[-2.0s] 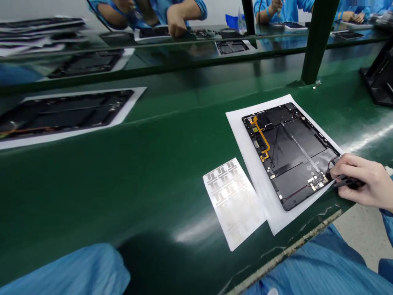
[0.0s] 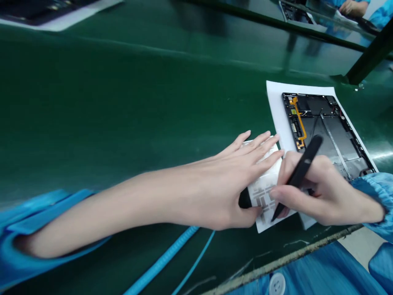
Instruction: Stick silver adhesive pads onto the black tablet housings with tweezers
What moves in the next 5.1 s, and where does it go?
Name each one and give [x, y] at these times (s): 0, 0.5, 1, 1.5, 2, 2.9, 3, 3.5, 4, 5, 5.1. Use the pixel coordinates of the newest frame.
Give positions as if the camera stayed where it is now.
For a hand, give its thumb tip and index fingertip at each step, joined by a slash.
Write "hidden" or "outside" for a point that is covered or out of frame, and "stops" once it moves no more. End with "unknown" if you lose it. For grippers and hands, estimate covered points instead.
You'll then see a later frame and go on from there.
black tweezers: [299, 175] [377, 207] [375, 211] [374, 211] [373, 211] [365, 199] [369, 199] [366, 200] [373, 214] [367, 194] [366, 193]
small silver adhesive pad: [271, 220] [316, 189] [312, 194] [313, 194] [312, 194] [313, 192] [314, 193] [317, 194] stops
left hand: [255, 201]/[287, 155] [315, 209]/[309, 211] [313, 206]/[312, 213] [308, 210]/[312, 214] [295, 206]/[314, 207] [296, 205]/[314, 205] [294, 201]/[315, 201] [286, 193]/[310, 196] [288, 193]/[312, 196] [305, 203]/[305, 206] [302, 204]/[305, 206]
right hand: [268, 191]/[291, 206] [339, 192]/[352, 209] [335, 192]/[346, 213] [334, 192]/[349, 215] [333, 193]/[343, 214] [329, 187]/[339, 204] [333, 187]/[341, 203] [329, 186]/[341, 210] [327, 204]/[337, 211] [332, 196]/[341, 199] [330, 197]/[340, 197]

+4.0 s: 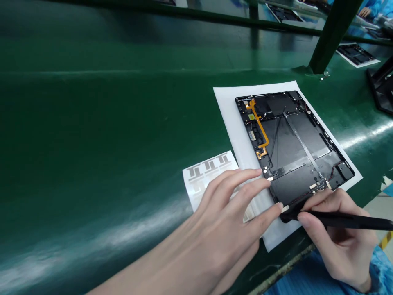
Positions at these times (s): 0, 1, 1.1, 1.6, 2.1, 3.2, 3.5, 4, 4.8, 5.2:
black tweezers: [344, 220] [334, 200] [333, 199] [326, 193] [322, 191] [326, 186] [322, 183] [324, 180] [328, 187] [323, 186]
left hand: [250, 217]/[282, 210] [265, 229]/[276, 222] [263, 229]/[277, 222] [254, 232]/[277, 224] [268, 243]/[284, 224] [238, 222]/[279, 218] [240, 224]/[277, 218] [241, 224]/[272, 217] [263, 224]/[281, 211] [257, 212]/[276, 212]
right hand: [297, 216]/[306, 224] [299, 209]/[308, 211] [297, 210]/[306, 210] [296, 203]/[301, 200] [292, 202]/[296, 203] [298, 188]/[309, 204] [295, 182]/[308, 200] [299, 176]/[308, 198] [301, 186]/[306, 204] [298, 185]/[312, 206]

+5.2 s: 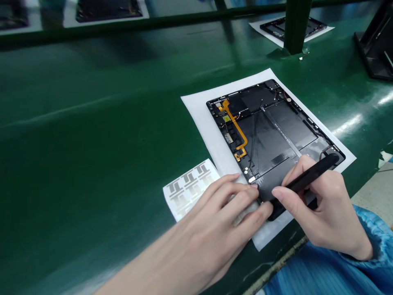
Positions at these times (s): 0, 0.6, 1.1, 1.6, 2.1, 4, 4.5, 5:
black tweezers: [305, 179] [318, 173] [320, 174] [321, 174] [315, 179] hidden hidden hidden
black tablet housing on white sheet: [293, 29] [293, 29] [293, 29] [293, 29] [293, 29] [241, 34] [236, 35] [148, 27]
left hand: [243, 216]/[268, 210] [238, 215]/[269, 211] [228, 206]/[268, 197] [210, 84]/[219, 60] [226, 81]/[207, 92] unknown
right hand: [277, 183]/[294, 204] [285, 178]/[299, 192] [290, 178]/[302, 190] [288, 179]/[300, 193] [291, 179]/[297, 195] [200, 61]/[201, 49] [199, 57]/[202, 47] [174, 47]/[180, 42]

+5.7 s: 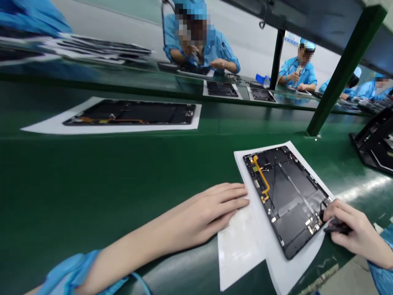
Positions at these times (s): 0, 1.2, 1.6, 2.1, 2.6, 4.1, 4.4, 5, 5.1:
black tweezers: [335, 227] [257, 201] [260, 205] [255, 206] [327, 221] [338, 247] [336, 238] [325, 230] [325, 230]
black tablet housing on white sheet: [289, 197] [285, 189] stops
small silver adhesive pad: hidden hidden [237, 249] [236, 250] [286, 235] [287, 245] [288, 244] [286, 246] [286, 246]
left hand: [231, 208]/[251, 204] [245, 237]/[256, 197] [242, 240]/[253, 200] [241, 239]/[256, 198] [243, 244]/[262, 234] [273, 268]/[291, 263] [281, 268]/[289, 267] [280, 266]/[285, 270] [279, 266]/[285, 270]
right hand: [337, 227]/[322, 224] [235, 211]/[251, 215] [241, 217]/[249, 226] [235, 219]/[250, 223] [304, 229]/[314, 231] [305, 237]/[315, 258] [309, 232]/[318, 249] [299, 227]/[308, 249] [299, 226]/[308, 249]

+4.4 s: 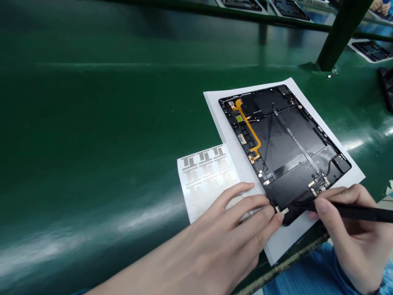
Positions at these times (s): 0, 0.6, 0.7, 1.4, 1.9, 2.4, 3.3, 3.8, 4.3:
black tweezers: [347, 211] [332, 200] [332, 200] [335, 202] [332, 202] [341, 229] [337, 206] [329, 203] [343, 191]
left hand: [271, 241]/[283, 230] [269, 242]/[279, 230] [267, 244]/[279, 231] [269, 241]/[285, 232] [242, 220]/[280, 214] [243, 218]/[279, 214] [258, 239]/[274, 231] [264, 241]/[274, 230] [260, 229]/[279, 219]
right hand: [310, 201]/[320, 218] [297, 194]/[306, 218] [298, 193]/[307, 217] [299, 197]/[308, 218] [301, 194]/[310, 218] [296, 217]/[309, 231] [301, 218]/[310, 214] [290, 214]/[301, 212] [315, 192]/[315, 200]

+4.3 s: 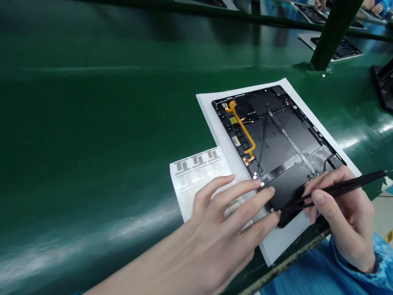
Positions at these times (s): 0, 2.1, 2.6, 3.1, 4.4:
black tweezers: [338, 189] hidden hidden [326, 182] hidden
black tablet housing on white sheet: [278, 149] [279, 137] [149, 18] outside outside
black tablet housing on white sheet: [340, 48] [340, 48] [340, 48] [340, 48] [292, 45]
left hand: [256, 231]/[276, 220] [216, 29]/[207, 38] [90, 7]/outside [128, 85]/[158, 89] [194, 181]/[220, 184]

